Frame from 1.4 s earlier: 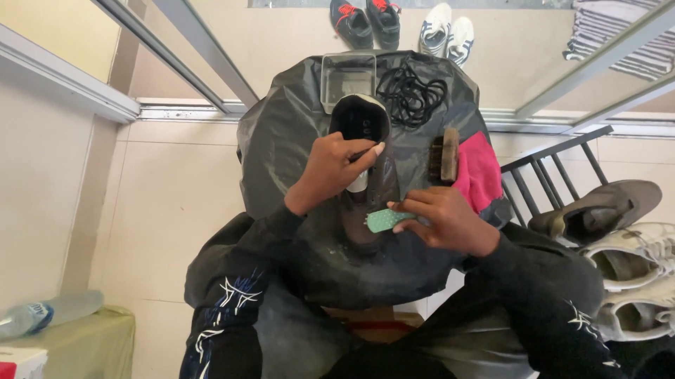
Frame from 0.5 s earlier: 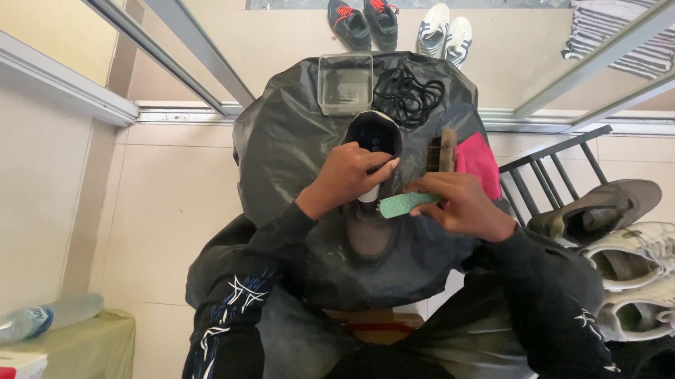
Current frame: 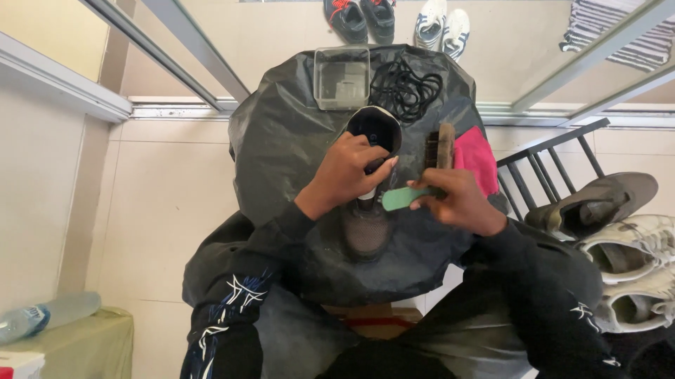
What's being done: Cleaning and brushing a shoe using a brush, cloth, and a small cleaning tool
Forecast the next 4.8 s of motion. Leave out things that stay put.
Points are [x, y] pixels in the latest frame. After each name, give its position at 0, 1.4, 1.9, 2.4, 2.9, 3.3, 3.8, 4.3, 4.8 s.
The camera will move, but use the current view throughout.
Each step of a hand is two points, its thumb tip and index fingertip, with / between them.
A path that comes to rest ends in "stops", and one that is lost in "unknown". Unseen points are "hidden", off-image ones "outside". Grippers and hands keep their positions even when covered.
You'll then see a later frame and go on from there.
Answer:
small green scrubbing brush: [407, 197] [357, 65] [348, 60] [432, 157] [400, 226] [407, 212] [404, 231] [423, 200] [407, 234]
left hand: [394, 163]/[389, 157] [392, 158]/[385, 157] [390, 158]/[385, 157] [391, 161]/[387, 159] [391, 162]/[387, 158] [391, 160]/[387, 158] [391, 161]/[389, 158] [369, 170]/[369, 164] [368, 171]/[365, 161]
right hand: [405, 207]/[415, 193] [358, 72]/[365, 55] [347, 69]/[361, 60] [428, 170]/[429, 141] [401, 235]/[407, 225] [406, 223]/[412, 210] [404, 239]/[405, 226] [422, 210]/[426, 199] [408, 244]/[411, 233]

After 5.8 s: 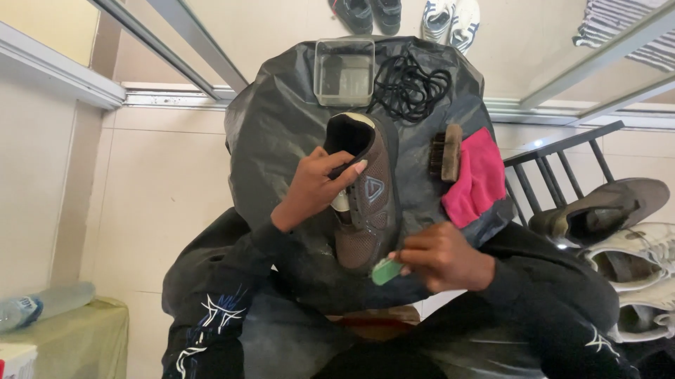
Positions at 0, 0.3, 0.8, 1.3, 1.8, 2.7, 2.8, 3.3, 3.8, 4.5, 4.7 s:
small green scrubbing brush: [389, 270] [396, 263] [388, 267] [376, 284] [407, 244] [405, 232] [406, 229] [399, 251] [404, 232] [398, 254] [404, 240]
right hand: [394, 271]/[407, 269] [403, 266]/[415, 264] [428, 292]/[403, 262] [381, 283]/[400, 283] [417, 237]/[431, 242] [406, 238]/[415, 232] [408, 239]/[418, 229] [399, 257]/[409, 249] [407, 237]/[414, 232] [401, 250]/[413, 244] [407, 246]/[418, 239]

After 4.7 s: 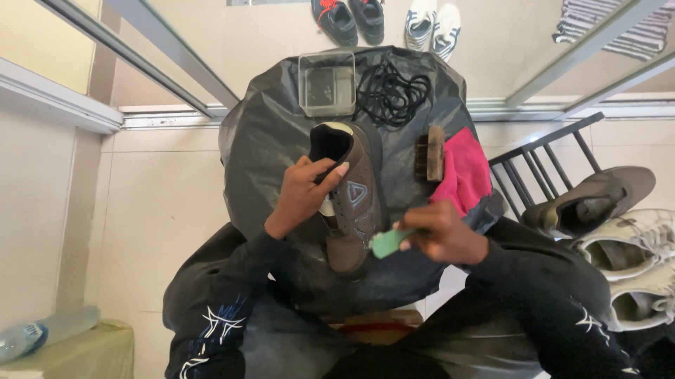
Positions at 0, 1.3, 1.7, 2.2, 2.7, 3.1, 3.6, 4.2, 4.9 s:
small green scrubbing brush: [392, 241] [395, 210] [391, 208] [392, 202] [383, 213] [398, 180] [397, 195] [399, 188] [399, 215]
right hand: [395, 247]/[405, 239] [395, 217]/[401, 206] [392, 218]/[397, 204] [390, 213]/[399, 199] [381, 221]/[390, 209] [398, 188]/[406, 175] [395, 204]/[402, 191] [397, 196]/[406, 186] [398, 221]/[406, 208]

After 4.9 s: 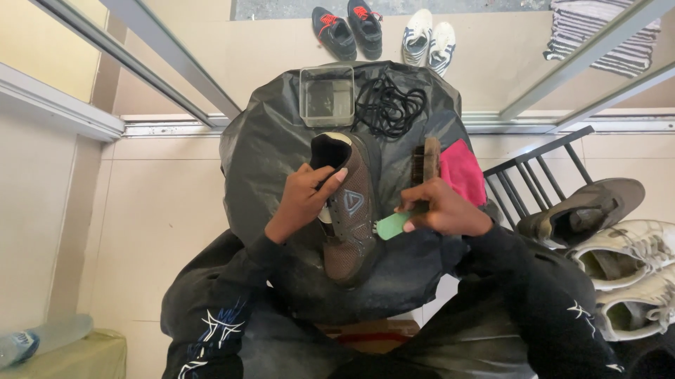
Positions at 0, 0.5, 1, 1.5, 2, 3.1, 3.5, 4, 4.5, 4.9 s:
small green scrubbing brush: [397, 223] [397, 217] [375, 97] [325, 94] [388, 123] [385, 189] [385, 181] [391, 195] [386, 223] [386, 174]
left hand: [341, 175]/[339, 185] [341, 175]/[339, 184] [342, 174]/[336, 186] [343, 175]/[336, 188] [342, 174]/[339, 179] [333, 170]/[336, 177] stops
right hand: [396, 229]/[403, 217] [400, 225]/[407, 213] [379, 112]/[389, 95] [332, 99]/[341, 95] [385, 135]/[385, 111] [383, 204]/[383, 186] [376, 193]/[377, 175] [386, 209]/[384, 193] [387, 238]/[384, 225] [380, 188]/[378, 172]

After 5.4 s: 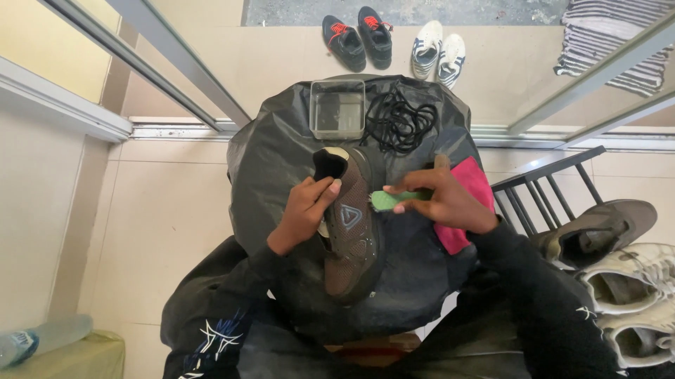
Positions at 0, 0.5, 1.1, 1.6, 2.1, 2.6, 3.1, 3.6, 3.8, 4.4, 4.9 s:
brown sneaker without laces: [348, 223] [354, 226] [349, 218] [343, 219] [340, 226] [339, 220] [338, 217] stops
small green scrubbing brush: [395, 199] [411, 164] [445, 202] [445, 207] [447, 224] [404, 250] [391, 248] [416, 225] [387, 246] [400, 238] [400, 243]
left hand: [337, 183]/[339, 196] [355, 195]/[352, 203] [359, 243]/[349, 241] [364, 240]/[351, 237] [398, 263]/[392, 237] [396, 239]/[387, 231] [395, 230]/[385, 227] [396, 222]/[386, 224] [396, 220]/[386, 223] [396, 217]/[386, 222] [399, 226]/[387, 223]
right hand: [390, 213]/[394, 196] [401, 176]/[406, 154] [437, 214]/[435, 187] [439, 218]/[445, 191] [446, 232]/[456, 218] [416, 243]/[422, 254] [404, 250]/[414, 254] [429, 213]/[441, 230] [401, 247]/[412, 252] [420, 257]/[423, 243] [417, 259]/[422, 247]

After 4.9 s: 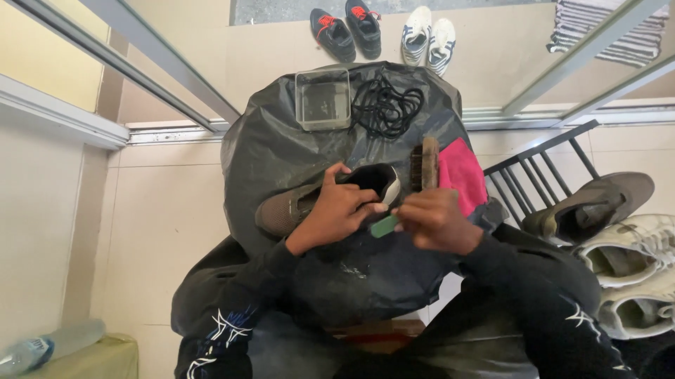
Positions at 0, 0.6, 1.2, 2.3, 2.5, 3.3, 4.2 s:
brown sneaker without laces: [329, 202] [328, 201] [328, 199] [329, 199] [327, 198] [344, 188] [337, 191]
small green scrubbing brush: [387, 225] [383, 228] [410, 201] [392, 220] [402, 208] [372, 220] [442, 148]
left hand: [387, 210]/[376, 208] [391, 201]/[371, 208] [389, 196]/[372, 208] [390, 194]/[370, 208] [385, 189]/[368, 206] [344, 168]/[339, 198] [370, 189]/[347, 213]
right hand: [403, 239]/[410, 228] [388, 217]/[405, 229] [416, 197]/[426, 201] [404, 214]/[409, 221] [413, 201]/[421, 206] [378, 226]/[383, 220] [440, 156]/[459, 158]

